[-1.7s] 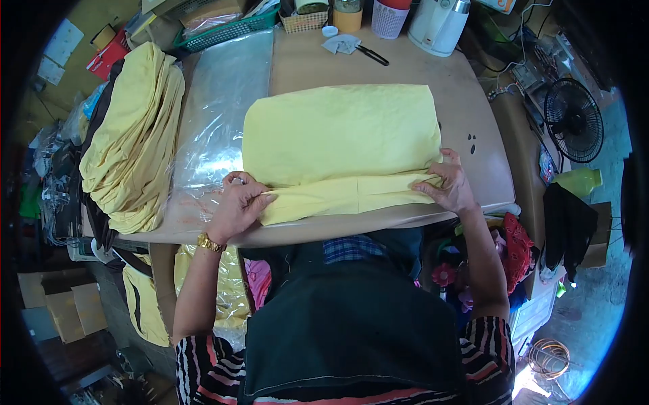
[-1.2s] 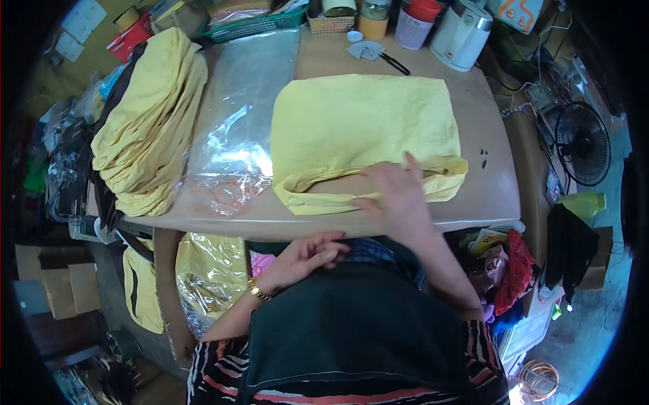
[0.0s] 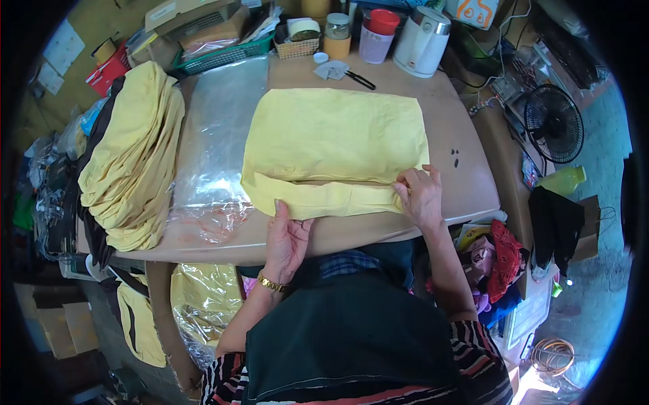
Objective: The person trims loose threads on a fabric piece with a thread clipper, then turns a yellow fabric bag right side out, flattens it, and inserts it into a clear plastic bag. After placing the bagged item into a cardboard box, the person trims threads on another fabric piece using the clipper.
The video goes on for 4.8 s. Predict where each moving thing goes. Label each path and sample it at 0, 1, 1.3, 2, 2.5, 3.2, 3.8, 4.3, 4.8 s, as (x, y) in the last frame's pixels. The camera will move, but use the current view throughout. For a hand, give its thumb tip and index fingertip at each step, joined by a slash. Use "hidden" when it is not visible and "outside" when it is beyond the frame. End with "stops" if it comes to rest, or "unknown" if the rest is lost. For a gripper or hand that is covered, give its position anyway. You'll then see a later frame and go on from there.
yellow fabric shoulder bag: (337, 150) (347, 170) (345, 173) (343, 176) (348, 181) (348, 121) (348, 147) (337, 140) (335, 141)
left hand: (275, 200)/(291, 188) (279, 205)/(268, 150) (274, 110)/(267, 102) (283, 115)/(282, 117) (279, 123)/(272, 123) (255, 187)/(253, 182) (276, 193)/(272, 181) (273, 178)/(274, 171) (283, 181)/(280, 179)
right hand: (391, 183)/(402, 180) (422, 114)/(417, 118) (428, 114)/(419, 121) (421, 120)/(417, 123) (417, 122)/(415, 126) (439, 166)/(437, 164) (416, 182)/(423, 175) (419, 161)/(417, 156) (417, 161)/(415, 158)

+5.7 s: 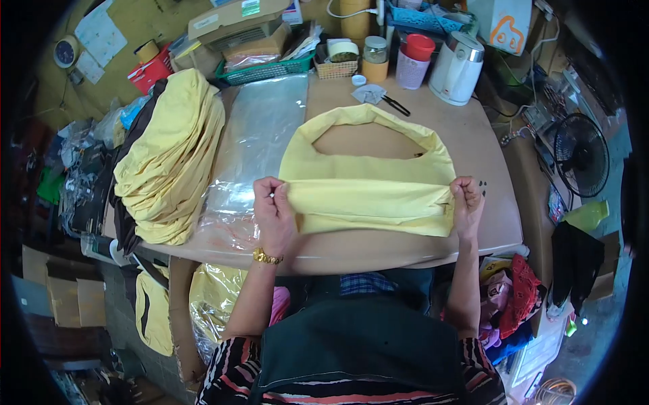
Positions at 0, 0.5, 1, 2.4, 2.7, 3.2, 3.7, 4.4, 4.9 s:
yellow fabric shoulder bag: (367, 178) (377, 198) (372, 193) (382, 188) (397, 194) (384, 186) (379, 184) (388, 189) (382, 198)
left hand: (285, 186)/(282, 185) (286, 195)/(280, 190) (417, 204)/(407, 205) (444, 203)/(438, 199) (350, 222)/(345, 204) (326, 202)/(323, 204) (328, 198)/(328, 198) (354, 235)/(356, 233) (327, 224)/(332, 230)
right hand: (452, 186)/(451, 186) (455, 188)/(453, 195) (440, 210)/(444, 210) (434, 210)/(443, 209) (466, 198)/(470, 203) (468, 191)/(465, 195) (405, 184)/(421, 171) (348, 171)/(364, 177) (347, 161)/(367, 171)

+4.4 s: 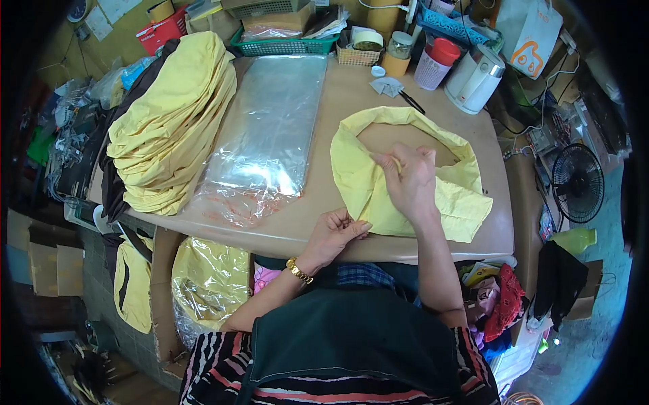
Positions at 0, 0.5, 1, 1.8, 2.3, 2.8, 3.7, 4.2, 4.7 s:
left hand: (366, 224)/(366, 222) (343, 209)/(348, 215) (330, 212)/(332, 205) (345, 217)/(343, 208) (337, 217)/(334, 215) (340, 218)/(335, 210) (339, 218)/(335, 212) (343, 219)/(328, 209) (344, 219)/(335, 222)
right hand: (374, 158)/(387, 166) (377, 147)/(393, 160) (369, 153)/(388, 168) (349, 163)/(374, 173) (347, 163)/(370, 174) (345, 165)/(369, 175) (345, 168)/(369, 177) (354, 161)/(377, 171) (364, 153)/(383, 168)

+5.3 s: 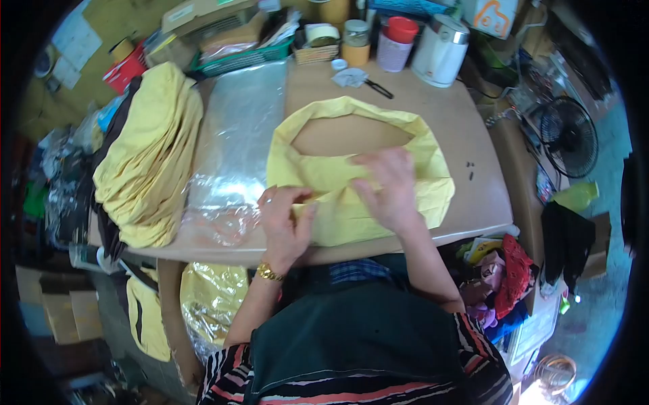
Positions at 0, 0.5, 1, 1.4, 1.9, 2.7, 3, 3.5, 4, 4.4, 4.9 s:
yellow fabric shoulder bag: (360, 178) (372, 177) (386, 174) (388, 173) (398, 176) (386, 166) (376, 162) (385, 161) (390, 162) (388, 179) (391, 177)
left hand: (314, 204)/(304, 194) (286, 173)/(281, 190) (340, 220)/(338, 184) (345, 227)/(337, 192) (308, 217)/(298, 174) (311, 199)/(313, 183) (307, 202)/(308, 185) (306, 208)/(318, 179) (367, 191)/(359, 156) (348, 220)/(339, 183) (368, 219)/(357, 178)
right hand: (352, 177)/(360, 166) (444, 162)/(447, 177) (441, 173)/(458, 159) (475, 207)/(491, 192) (464, 193)/(472, 184) (455, 205)/(457, 201) (452, 203)/(456, 196) (462, 194)/(461, 181) (400, 183)/(415, 153) (456, 235)/(459, 214) (436, 213)/(450, 190)

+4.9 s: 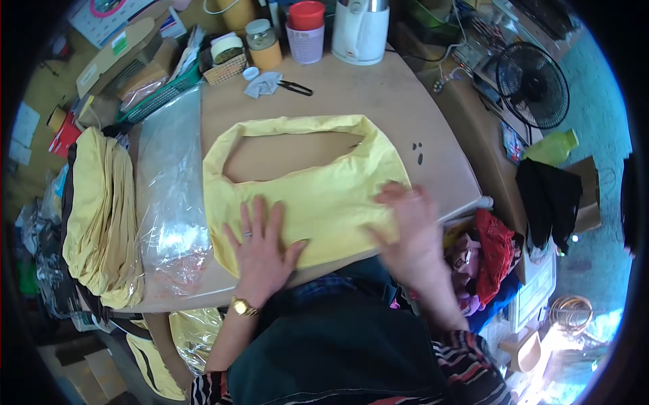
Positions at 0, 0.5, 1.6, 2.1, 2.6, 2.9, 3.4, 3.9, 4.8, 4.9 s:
yellow fabric shoulder bag: (308, 198) (282, 190) (310, 203) (333, 194) (332, 199) (302, 197) (277, 199) (257, 209) (290, 194) (295, 193)
left hand: (301, 245)/(278, 204) (268, 230)/(246, 201) (283, 234)/(251, 202) (387, 174)/(396, 160) (337, 252)/(336, 213) (338, 242)/(330, 207) (290, 267)/(277, 239) (270, 276)/(249, 242) (186, 183)/(210, 168) (240, 190)/(245, 173)
right hand: (367, 231)/(379, 200) (348, 199)/(361, 167) (358, 202)/(376, 167) (350, 223)/(367, 186) (358, 218)/(365, 178) (327, 212)/(328, 174) (240, 246)/(228, 223) (298, 219)/(294, 180) (384, 114)/(343, 119) (361, 119)/(338, 119)

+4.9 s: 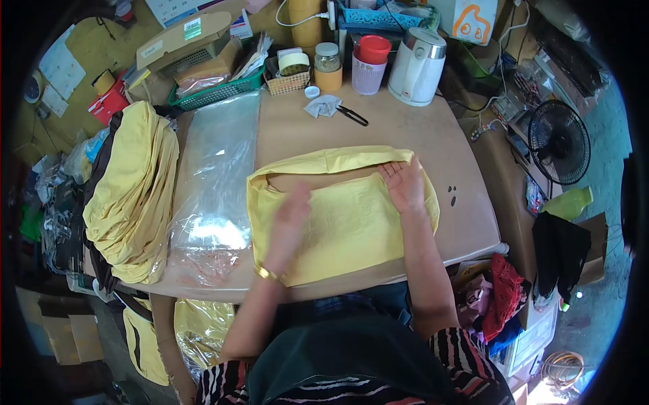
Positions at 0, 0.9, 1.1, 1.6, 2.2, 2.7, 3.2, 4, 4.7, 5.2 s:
yellow fabric shoulder bag: (343, 213) (336, 227) (331, 229) (313, 212) stops
clear plastic bag: (215, 182) (215, 182) (215, 182) (215, 182) (217, 185) (229, 180) (222, 184) stops
left hand: (297, 200)/(301, 185) (278, 237)/(251, 201) (307, 273)/(291, 235) (295, 299)/(296, 271) (194, 249)/(185, 222) (212, 239)/(203, 223) (193, 224)/(189, 213) (190, 234)/(186, 225) (189, 233)/(175, 225) (168, 230)/(169, 224)
right hand: (410, 157)/(388, 153) (361, 225)/(361, 194) (361, 223)/(360, 191) (376, 231)/(380, 200) (203, 237)/(195, 222) (221, 320)/(215, 315) (209, 275)/(198, 256) (189, 238)/(193, 203) (204, 248)/(197, 210) (200, 249)/(205, 203)

